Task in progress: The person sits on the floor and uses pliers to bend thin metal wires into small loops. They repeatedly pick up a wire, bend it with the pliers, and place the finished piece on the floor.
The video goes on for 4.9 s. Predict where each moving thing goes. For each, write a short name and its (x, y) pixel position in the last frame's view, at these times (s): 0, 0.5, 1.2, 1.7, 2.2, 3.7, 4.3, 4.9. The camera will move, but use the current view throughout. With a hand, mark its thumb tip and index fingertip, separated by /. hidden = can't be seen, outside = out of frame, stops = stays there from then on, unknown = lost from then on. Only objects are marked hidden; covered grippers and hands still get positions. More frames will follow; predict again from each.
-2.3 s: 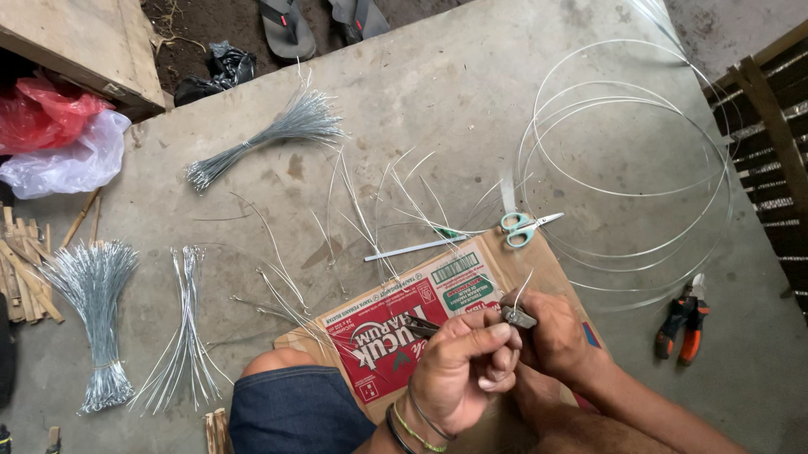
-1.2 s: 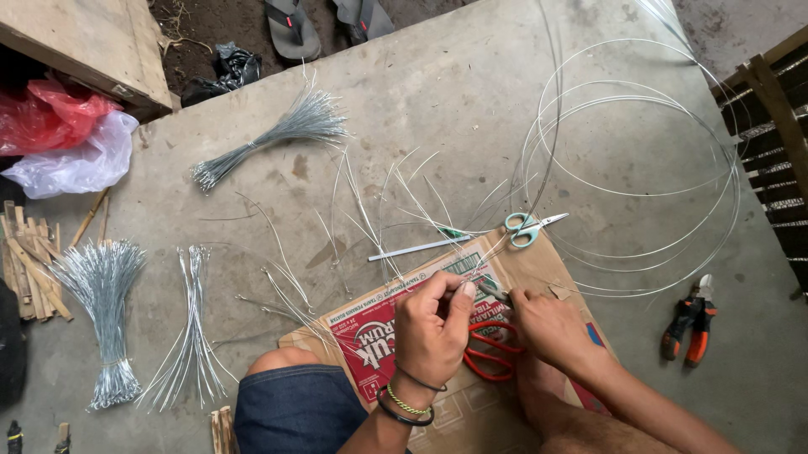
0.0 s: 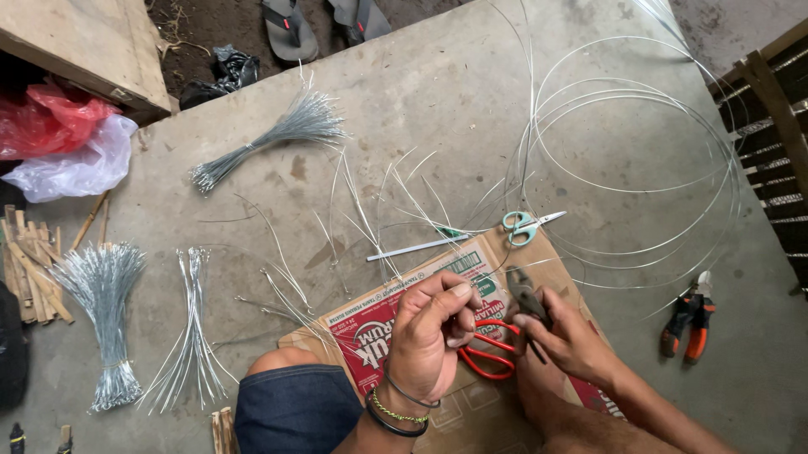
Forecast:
dark metal pliers: (529, 304) (523, 300) (521, 310) (519, 305) (516, 298) (502, 323) (524, 317) (500, 300)
long thin curved wire: (528, 139) (578, 139) (595, 158) (591, 240) (517, 241) (533, 206) (525, 215) (500, 209)
left hand: (459, 288)/(468, 302) (479, 302)/(492, 314) (498, 311)/(504, 315) (497, 318)/(488, 293) (488, 297)/(488, 303) (469, 305)/(478, 318) (489, 315)/(490, 293) (455, 280)/(463, 283)
right hand: (524, 315)/(520, 311) (516, 317)/(511, 297) (512, 318)/(512, 292) (516, 324)/(517, 295) (516, 321)/(516, 288) (498, 325)/(492, 304) (508, 315)/(502, 304) (489, 291)/(485, 287)

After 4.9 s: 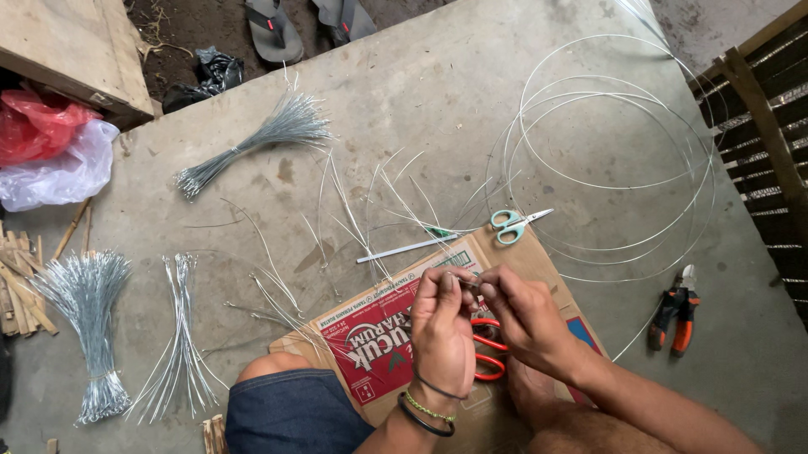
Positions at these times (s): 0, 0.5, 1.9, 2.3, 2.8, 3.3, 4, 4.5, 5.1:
dark metal pliers: (495, 299) (480, 307) (515, 303) (532, 322) stops
red-handled scissors: (475, 346) (475, 346) (475, 346) (464, 337) (533, 333) (534, 289) (539, 287) (519, 291) (483, 344)
long thin curved wire: (495, 208) (492, 205) (498, 186) (501, 166) (506, 162) (505, 168) (499, 168) (507, 152) (506, 150)
short looped wire piece: hidden hidden hidden hidden hidden (493, 269) (495, 274) (480, 274) (339, 339)
left hand: (450, 279)/(458, 282) (396, 273)/(393, 278) (475, 296)/(476, 292) (455, 257)/(467, 250) (455, 246)/(469, 235) (486, 276)/(503, 267) (483, 286)/(507, 274) (470, 272)/(483, 264) (375, 338)/(381, 324)
right hand: (484, 290)/(480, 286) (489, 321)/(466, 302) (502, 306)/(505, 286) (488, 343)/(476, 331) (500, 339)/(511, 319) (503, 311)/(514, 289) (512, 316)/(512, 288) (494, 310)/(517, 307) (496, 273)/(495, 252)

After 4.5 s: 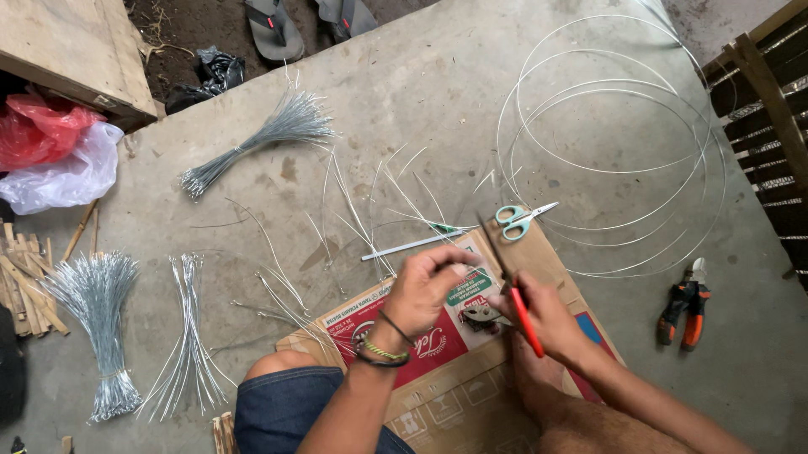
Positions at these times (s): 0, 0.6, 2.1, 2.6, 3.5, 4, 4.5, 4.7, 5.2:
red-handled scissors: (510, 285) (479, 342) stops
long thin curved wire: (499, 145) (497, 143) (737, 195) (778, 223) (764, 238) (767, 242) (778, 237) (784, 237) (791, 236)
short looped wire piece: (473, 269) (335, 338) stops
left hand: (464, 267)/(478, 259) (372, 336)/(378, 321) (355, 165)/(346, 139) (460, 249)/(442, 208) (497, 277)/(492, 255) (495, 252)/(479, 252) (504, 277)/(483, 237) (508, 279)/(495, 263) (523, 305)/(513, 283)
right hand: (491, 305)/(514, 301) (492, 268)/(491, 246) (579, 233)/(580, 214) (562, 275)/(546, 250) (540, 280)/(525, 253) (513, 267)/(514, 251) (523, 276)/(521, 272) (521, 282)/(519, 277) (534, 290)/(532, 290)

